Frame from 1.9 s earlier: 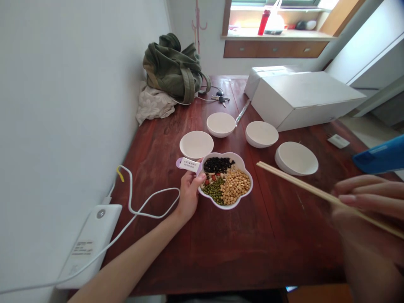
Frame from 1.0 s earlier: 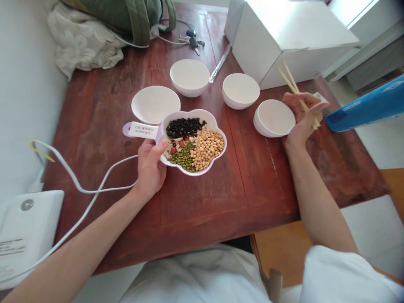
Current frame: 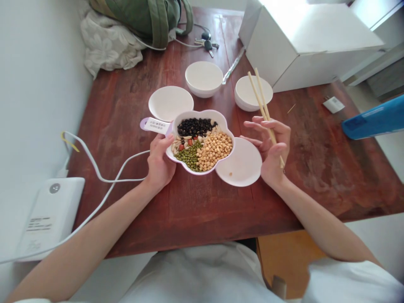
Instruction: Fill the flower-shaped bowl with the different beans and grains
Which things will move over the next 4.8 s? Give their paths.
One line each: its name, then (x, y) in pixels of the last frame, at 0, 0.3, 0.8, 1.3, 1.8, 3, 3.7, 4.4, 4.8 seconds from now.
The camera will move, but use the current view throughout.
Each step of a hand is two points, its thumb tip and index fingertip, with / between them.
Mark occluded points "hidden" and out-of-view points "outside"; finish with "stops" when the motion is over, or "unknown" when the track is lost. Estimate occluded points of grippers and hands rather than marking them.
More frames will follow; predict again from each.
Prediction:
flower-shaped lilac bowl of beans: (200, 141) (200, 142) (200, 146) (197, 147) (196, 151) (211, 152) (209, 149) (199, 142) (197, 144)
pair of wooden chopsticks: (266, 116) (256, 119) (248, 138) (268, 134) (263, 118) (248, 129) (248, 129) (275, 119) (262, 137)
round white bowl: (239, 162) (213, 188) stops
left hand: (175, 134)/(179, 131) (173, 132)/(176, 126) (174, 136)/(177, 120) (168, 136)/(177, 123) (167, 137)/(180, 123) (179, 141)/(196, 134) (182, 144)/(195, 150) (170, 135)/(188, 138) (165, 131)/(187, 131)
right hand: (280, 146)/(267, 124) (273, 160)/(259, 133) (259, 170)/(250, 144) (289, 146)/(267, 141) (291, 116)/(260, 124) (238, 131)/(242, 137) (240, 130)/(240, 135) (314, 108)/(279, 119) (295, 108)/(269, 134)

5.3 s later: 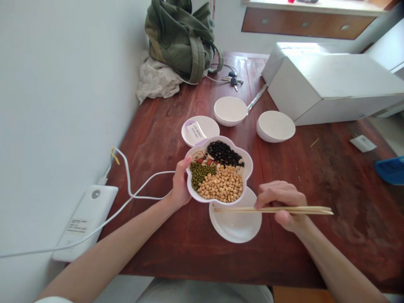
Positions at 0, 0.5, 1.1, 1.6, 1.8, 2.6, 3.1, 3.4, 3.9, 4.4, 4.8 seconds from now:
pair of wooden chopsticks: (273, 210) (299, 202) (303, 190) (303, 193) (302, 191) (299, 190) (298, 189) (296, 189) (302, 189) (296, 189) (309, 189)
left hand: (193, 153)/(210, 150) (197, 157)/(212, 153) (199, 158)/(216, 151) (199, 159)/(214, 156) (200, 159)/(216, 160) (199, 159)/(216, 158) (199, 157)/(218, 156) (199, 158)/(219, 156) (199, 156)/(219, 154) (197, 152)/(218, 149) (195, 152)/(217, 149)
right hand: (291, 233)/(259, 213) (334, 187)/(276, 210) (340, 183)/(295, 192) (336, 187)/(292, 195) (338, 184)/(288, 194) (342, 179)/(293, 195) (331, 182)/(293, 193) (332, 179)/(295, 192) (345, 177)/(296, 192) (333, 180)/(290, 191) (360, 178)/(300, 192)

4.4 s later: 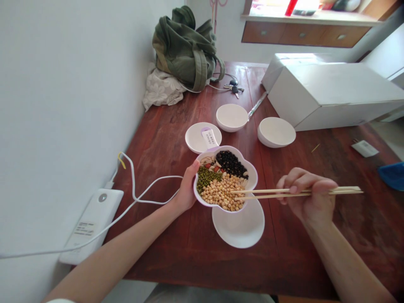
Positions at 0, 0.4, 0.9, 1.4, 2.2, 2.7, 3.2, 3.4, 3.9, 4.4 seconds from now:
pair of wooden chopsticks: (297, 193) (309, 193) (309, 197) (302, 193) (301, 199) (296, 195) (293, 192) (292, 193) (303, 192) (289, 195)
right hand: (331, 184)/(291, 195) (357, 182)/(301, 196) (351, 191)/(294, 200) (331, 181)/(290, 196) (343, 175)/(308, 204) (328, 178)/(294, 199) (324, 169)/(296, 196) (324, 168)/(297, 196) (338, 169)/(304, 194) (315, 177)/(285, 196)

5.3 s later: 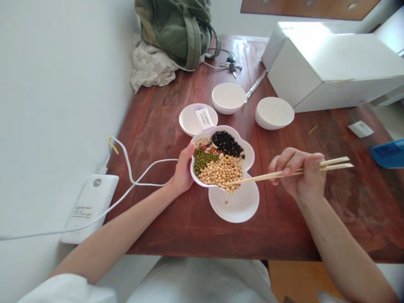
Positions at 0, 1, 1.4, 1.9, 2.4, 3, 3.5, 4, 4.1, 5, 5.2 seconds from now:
pair of wooden chopsticks: (289, 173) (296, 170) (293, 173) (289, 170) (288, 173) (288, 172) (288, 173) (288, 169) (286, 166) (276, 173) (277, 173)
left hand: (195, 140)/(211, 134) (194, 141)/(214, 142) stops
right hand: (321, 155)/(285, 177) (329, 157)/(290, 175) (325, 156)/(290, 179) (315, 165)/(285, 162) (318, 162)/(284, 175) (324, 156)/(287, 174) (326, 155)/(289, 174) (325, 152)/(289, 168) (321, 154)/(288, 164) (297, 163)/(273, 174) (300, 159)/(275, 174)

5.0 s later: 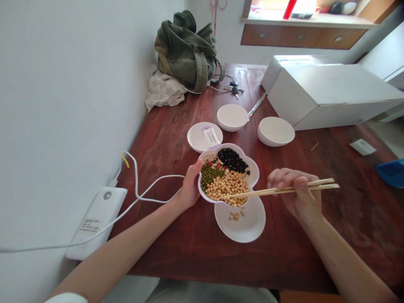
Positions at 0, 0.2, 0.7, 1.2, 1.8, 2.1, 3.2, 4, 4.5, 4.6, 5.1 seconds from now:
pair of wooden chopsticks: (282, 190) (283, 190) (290, 186) (288, 187) (296, 192) (292, 187) (297, 192) (296, 192) (299, 192) (297, 190) (302, 192)
right hand: (301, 181)/(279, 191) (304, 177)/(281, 191) (319, 173)/(291, 186) (308, 180)/(282, 187) (315, 183)/(285, 195) (315, 182)/(287, 189) (319, 182)/(292, 195) (314, 190)/(287, 195) (331, 183)/(297, 195) (324, 186)/(293, 194) (332, 182)/(299, 196)

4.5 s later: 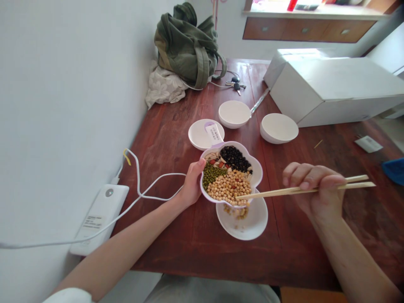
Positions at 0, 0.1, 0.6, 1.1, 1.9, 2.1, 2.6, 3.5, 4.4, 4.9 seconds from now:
pair of wooden chopsticks: (303, 189) (302, 188) (306, 190) (280, 172) (261, 161) (269, 160) (269, 162) (283, 161) (281, 161) (301, 147)
right hand: (337, 181)/(301, 193) (330, 183)/(296, 192) (339, 180)/(303, 194) (303, 164)/(278, 175) (269, 153)/(257, 165) (269, 153)/(262, 166) (275, 150)/(265, 165) (289, 153)/(275, 168) (291, 154)/(276, 168) (322, 133)/(294, 152)

